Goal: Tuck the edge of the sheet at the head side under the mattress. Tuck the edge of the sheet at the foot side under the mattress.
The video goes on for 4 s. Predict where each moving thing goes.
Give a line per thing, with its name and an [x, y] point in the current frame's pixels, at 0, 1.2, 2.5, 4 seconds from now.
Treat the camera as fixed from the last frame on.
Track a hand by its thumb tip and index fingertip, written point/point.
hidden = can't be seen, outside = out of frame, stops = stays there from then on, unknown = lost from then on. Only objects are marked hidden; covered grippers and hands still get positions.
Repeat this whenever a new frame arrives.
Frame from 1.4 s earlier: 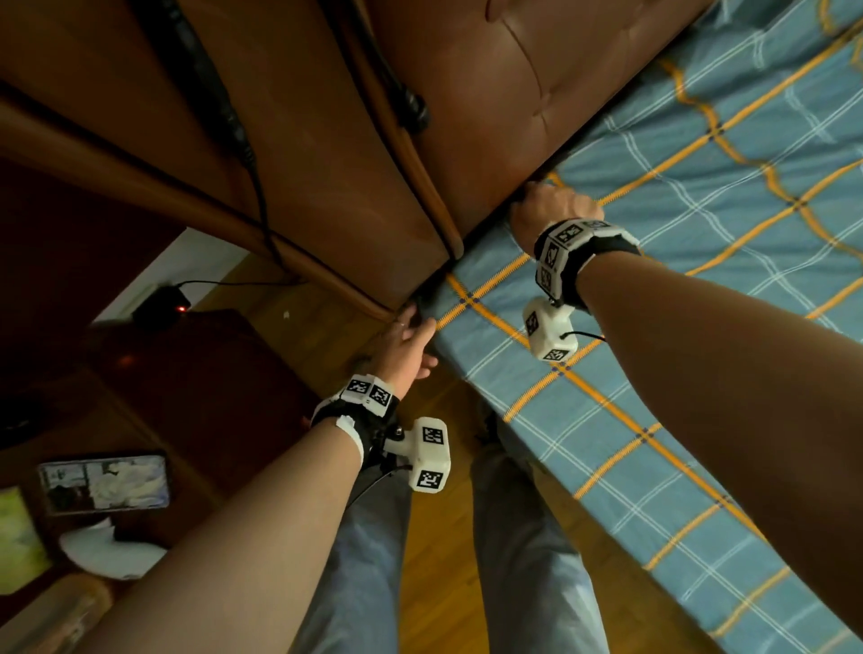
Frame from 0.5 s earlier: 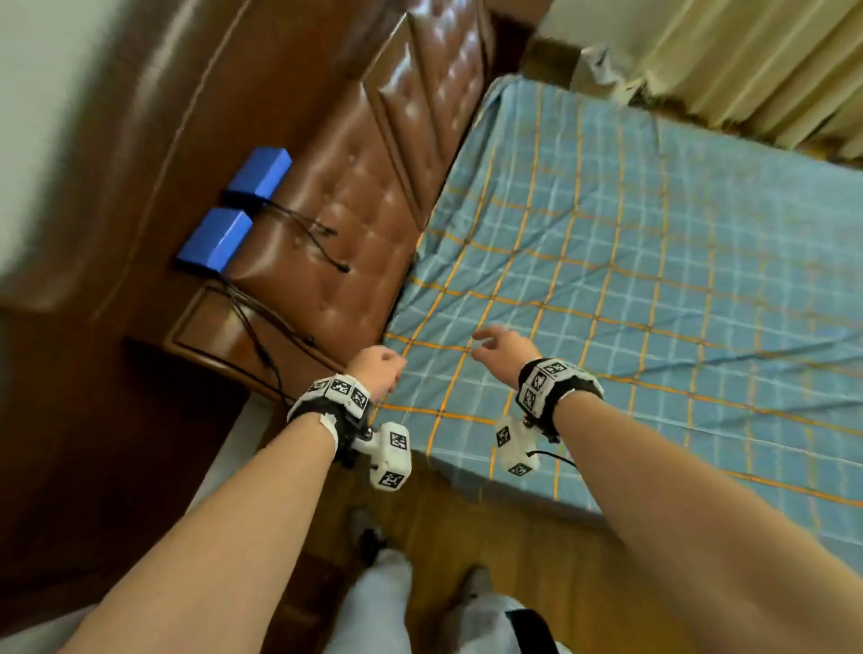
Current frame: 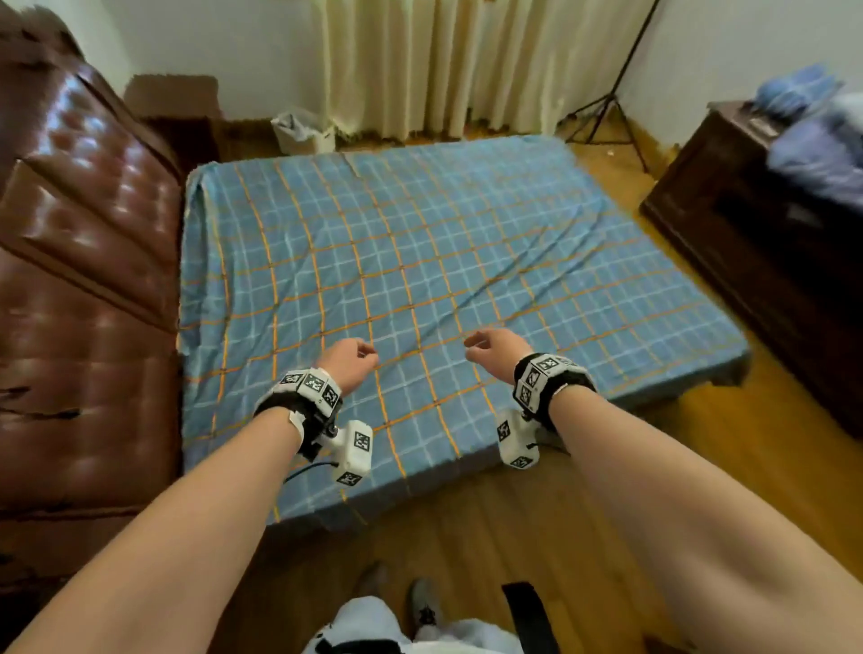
left hand: [375, 361]/[374, 361] [845, 297]/[828, 298] [754, 109]/[741, 114] outside/[459, 1]
right hand: [464, 353]/[463, 349] outside [773, 104]/[764, 108] outside

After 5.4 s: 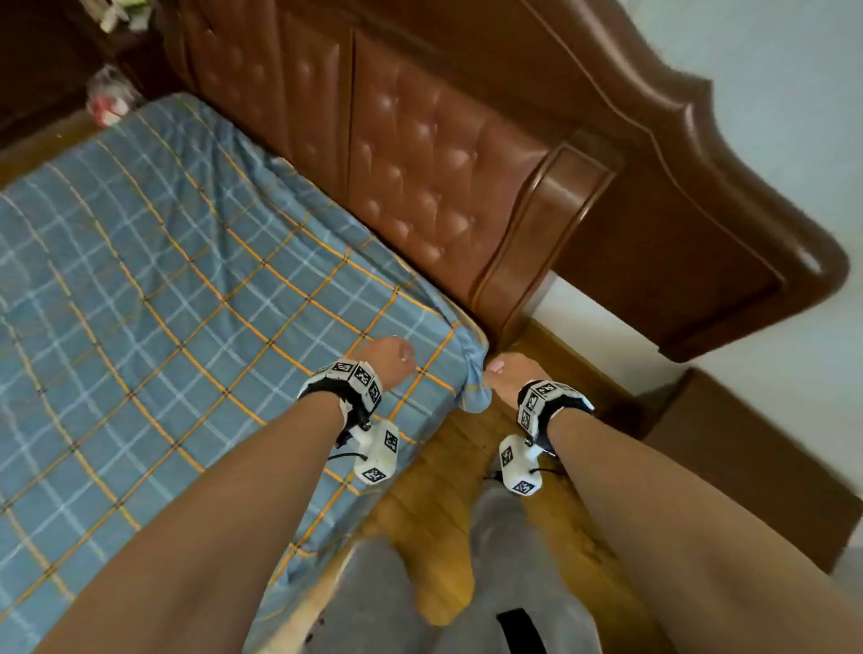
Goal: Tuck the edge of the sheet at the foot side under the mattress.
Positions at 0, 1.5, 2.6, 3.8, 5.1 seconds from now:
blue plaid bed sheet: [189, 310] [354, 306] [350, 322] [219, 287] [245, 268]
left hand: [411, 362]/[411, 361] [493, 337]/[490, 332] [481, 354]/[476, 360] [319, 276]/[309, 263] [362, 271]/[330, 236]
right hand: [483, 377]/[488, 386] [519, 360]/[527, 356] [520, 366]/[525, 367] [354, 253]/[367, 255] [347, 223]/[359, 229]

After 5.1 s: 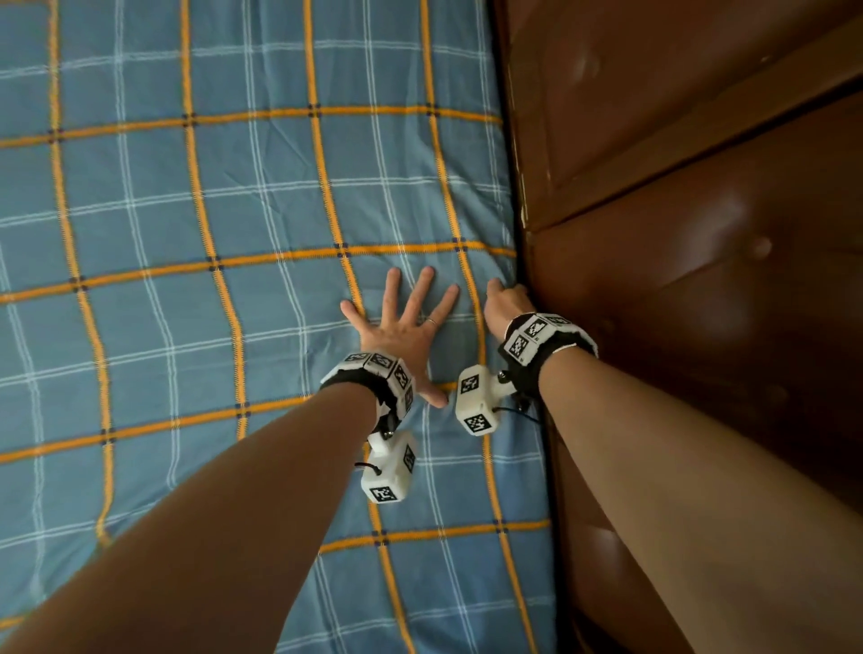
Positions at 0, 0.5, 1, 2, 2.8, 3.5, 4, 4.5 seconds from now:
blue plaid bed sheet: [243, 256] [218, 320] [318, 447] [336, 536] outside stops
left hand: [453, 408]/[454, 286] [404, 434]/[381, 339] [510, 579]/[526, 516] [549, 652]/[561, 589] outside unknown
right hand: [502, 280]/[511, 293] [520, 439]/[523, 434] [558, 625]/[554, 607] outside outside unknown

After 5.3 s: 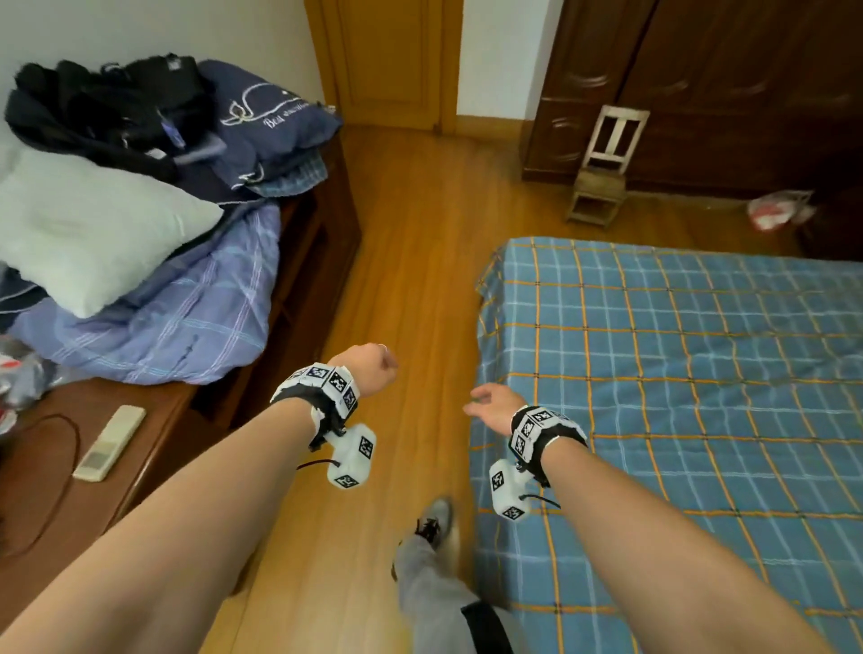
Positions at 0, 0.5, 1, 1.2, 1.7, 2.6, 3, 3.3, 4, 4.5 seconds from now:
blue plaid bed sheet: [688, 405] [688, 405] [688, 405] [688, 405] [688, 405] [566, 265] [551, 276] [538, 272] stops
left hand: [391, 373]/[395, 369] [465, 179]/[467, 184] [602, 128]/[607, 137] [612, 135]/[621, 143] [587, 179]/[595, 187] [513, 231]/[510, 229] [526, 249]/[519, 253] [528, 253]/[519, 257] [535, 247]/[521, 259] [510, 256]/[507, 261]
right hand: [462, 413]/[469, 400] [519, 216]/[527, 220] [600, 170]/[611, 185] [596, 178]/[616, 194] [537, 207]/[531, 226] [497, 243]/[494, 244] [497, 263]/[498, 267] [504, 270]/[503, 273] [506, 268]/[515, 267] [505, 269]/[513, 271]

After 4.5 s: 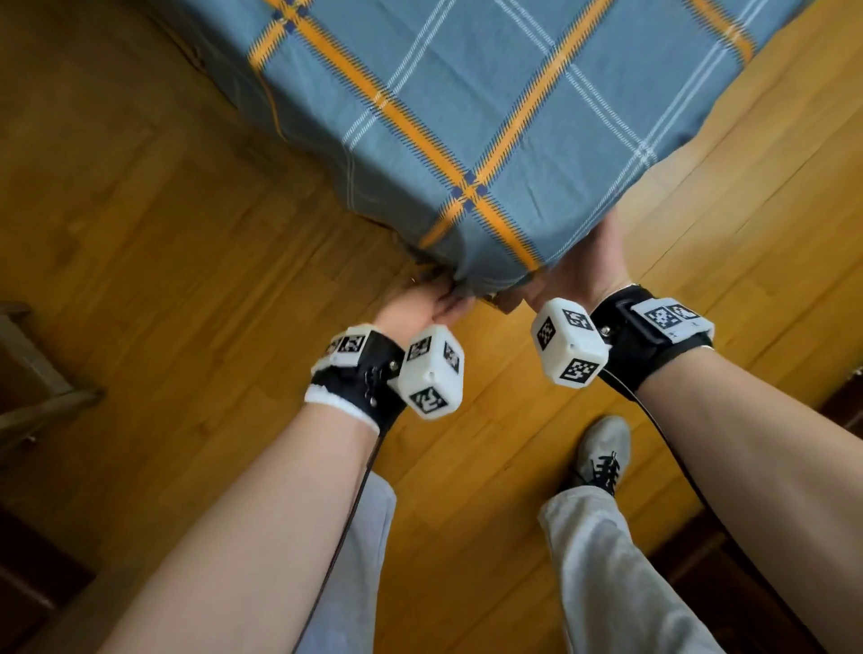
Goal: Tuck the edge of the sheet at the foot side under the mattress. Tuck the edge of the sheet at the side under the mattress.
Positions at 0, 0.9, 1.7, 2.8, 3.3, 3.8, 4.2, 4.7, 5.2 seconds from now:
blue plaid bed sheet: [465, 121] [460, 95] outside outside outside outside outside outside outside
left hand: [451, 278]/[462, 276] [386, 262]/[426, 267] unknown
right hand: [598, 178]/[515, 199] [567, 207]/[544, 244] unknown

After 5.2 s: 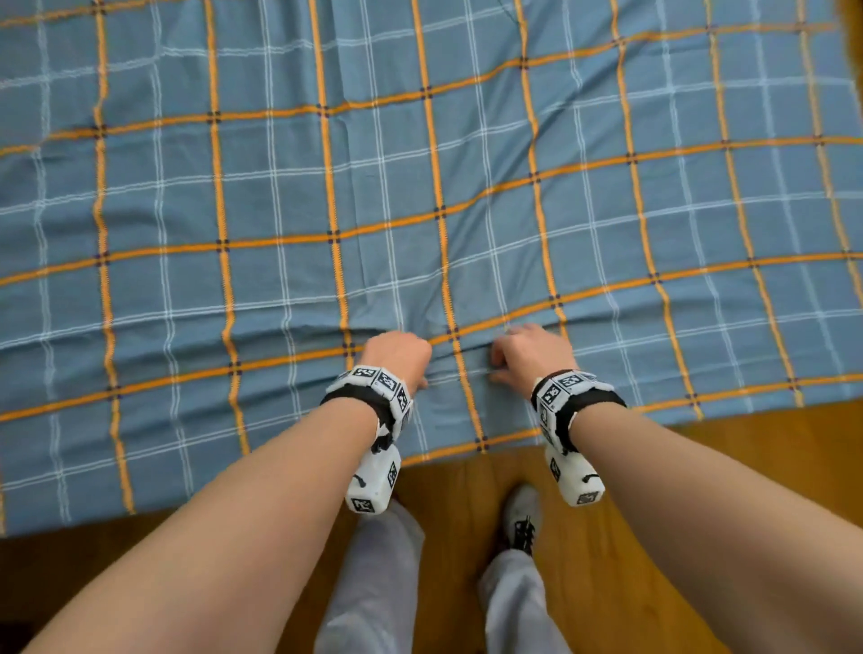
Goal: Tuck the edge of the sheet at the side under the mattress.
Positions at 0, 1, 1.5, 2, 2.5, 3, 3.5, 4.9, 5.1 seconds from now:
blue plaid bed sheet: [431, 216] [414, 252] [319, 305] [426, 226] [642, 213] [728, 193] [808, 178] [391, 84] [391, 84]
left hand: [424, 380]/[411, 359] [411, 494]/[404, 491] [297, 490]/[286, 459] [513, 414]/[500, 389] [688, 348]/[664, 351] [844, 344]/[790, 334] outside outside outside
right hand: [492, 377]/[498, 358] [526, 456]/[524, 453] [483, 456]/[473, 447] [621, 430]/[639, 416] [776, 365]/[776, 370] outside outside outside outside

